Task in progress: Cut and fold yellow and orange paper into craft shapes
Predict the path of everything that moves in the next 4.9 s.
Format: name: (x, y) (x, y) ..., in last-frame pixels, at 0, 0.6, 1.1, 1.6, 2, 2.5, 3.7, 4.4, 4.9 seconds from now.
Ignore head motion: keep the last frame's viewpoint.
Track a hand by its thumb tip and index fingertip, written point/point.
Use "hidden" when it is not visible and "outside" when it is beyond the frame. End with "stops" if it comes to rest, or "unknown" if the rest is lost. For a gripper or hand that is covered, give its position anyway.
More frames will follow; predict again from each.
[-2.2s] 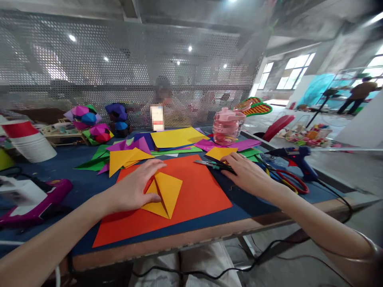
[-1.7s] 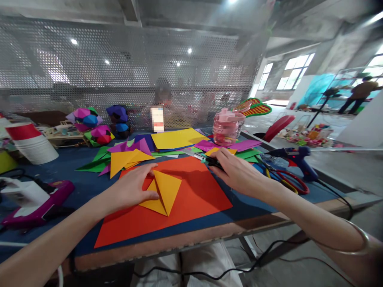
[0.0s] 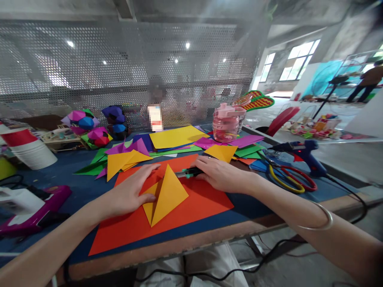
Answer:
folded yellow paper: (165, 195) (166, 202) (166, 224) (165, 225) (165, 225) (165, 226) (166, 221) (166, 212) (166, 206)
black and green utility knife: (196, 171) (210, 192) (221, 218) (221, 227) (223, 231) (220, 237) (210, 241) (203, 213) (199, 214)
left hand: (157, 192)/(159, 166) (152, 198)/(178, 194) (177, 211)/(194, 199) (175, 211)/(192, 196) (176, 212)/(194, 201) (175, 213)/(193, 201) (175, 208)/(191, 197) unknown
right hand: (197, 175)/(192, 171) (218, 191)/(201, 187) (237, 224)/(210, 210) (243, 239)/(217, 226) (245, 244)/(219, 231) (245, 249)/(213, 231) (239, 256)/(207, 233) (218, 219)/(201, 209) (214, 221)/(198, 212)

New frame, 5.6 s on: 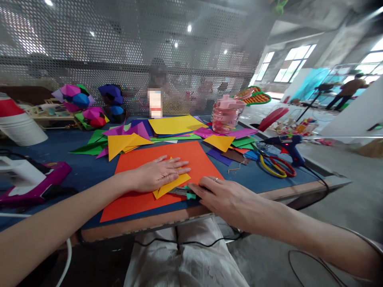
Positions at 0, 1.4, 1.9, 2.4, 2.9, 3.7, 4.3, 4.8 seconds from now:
folded yellow paper: (169, 186) (171, 186) (166, 189) (171, 175) (166, 183) (162, 180) (164, 160) (128, 136)
black and green utility knife: (196, 195) (192, 200) (203, 190) (217, 155) (231, 160) stops
left hand: (180, 177)/(190, 171) (180, 177)/(190, 171) (179, 178)/(191, 171) (180, 174)/(171, 157) (170, 174)/(163, 166) (173, 174)/(173, 159) (164, 155)/(156, 159) (124, 128)/(121, 127)
right hand: (208, 200)/(194, 194) (204, 205)/(187, 196) (213, 196)/(194, 182) (215, 160)/(211, 151) (165, 167)/(170, 172) (175, 160)/(172, 163) (166, 165)/(173, 169) (166, 194)/(168, 174)

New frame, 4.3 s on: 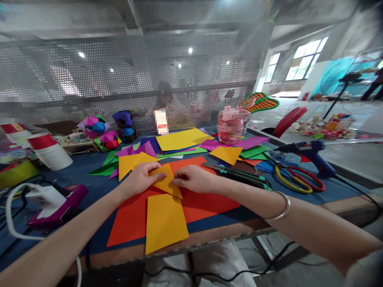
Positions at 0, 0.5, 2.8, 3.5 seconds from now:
folded yellow paper: (166, 179) (135, 156) (127, 163) (127, 163)
orange paper sheet: (183, 199) (183, 199) (183, 199) (168, 198)
bunch of yellow and colored paper scraps: (228, 154) (228, 154) (247, 144) (252, 138)
left hand: (167, 173)/(161, 177) (132, 148)/(130, 147) (153, 171)/(153, 165) (153, 171)/(155, 167)
right hand: (170, 183)/(177, 186) (170, 215)/(173, 193) (252, 135)/(258, 130) (187, 165)/(188, 162)

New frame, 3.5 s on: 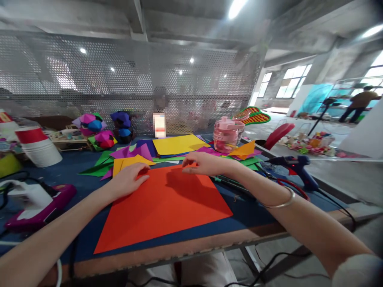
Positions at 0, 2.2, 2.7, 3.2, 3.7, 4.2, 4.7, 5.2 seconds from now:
orange paper sheet: (165, 203) (177, 159) (172, 138) (173, 144) (173, 146) (144, 128) (142, 133) (136, 135)
right hand: (184, 170)/(184, 167) (209, 141)/(204, 138) (206, 146)/(203, 140) (202, 151)/(199, 145) (199, 152)/(196, 147) (191, 153)/(189, 153) (165, 175)/(165, 169) (147, 208)/(141, 212)

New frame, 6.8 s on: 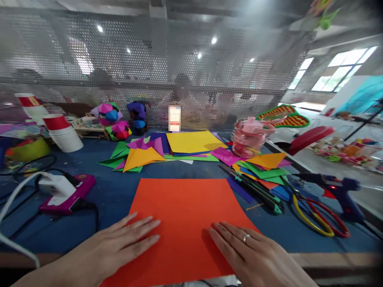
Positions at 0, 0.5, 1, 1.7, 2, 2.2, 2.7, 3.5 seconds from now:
orange paper sheet: (183, 226) (177, 216) (178, 212) (184, 207) (185, 208) (185, 208) (182, 206) (180, 204)
left hand: (122, 281)/(154, 240) (104, 250)/(129, 227) (124, 230)/(134, 195) (154, 223)/(177, 209) (164, 230)/(177, 208) (163, 226)/(177, 206) (163, 228)/(178, 203) (156, 208)/(171, 187)

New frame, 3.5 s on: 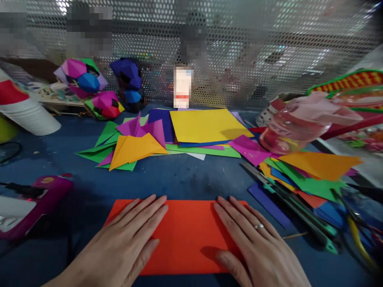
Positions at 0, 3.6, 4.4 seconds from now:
orange paper sheet: (187, 236) (223, 240) (208, 256)
right hand: (212, 248)/(216, 206) (285, 236)/(278, 213) (256, 247)/(228, 232)

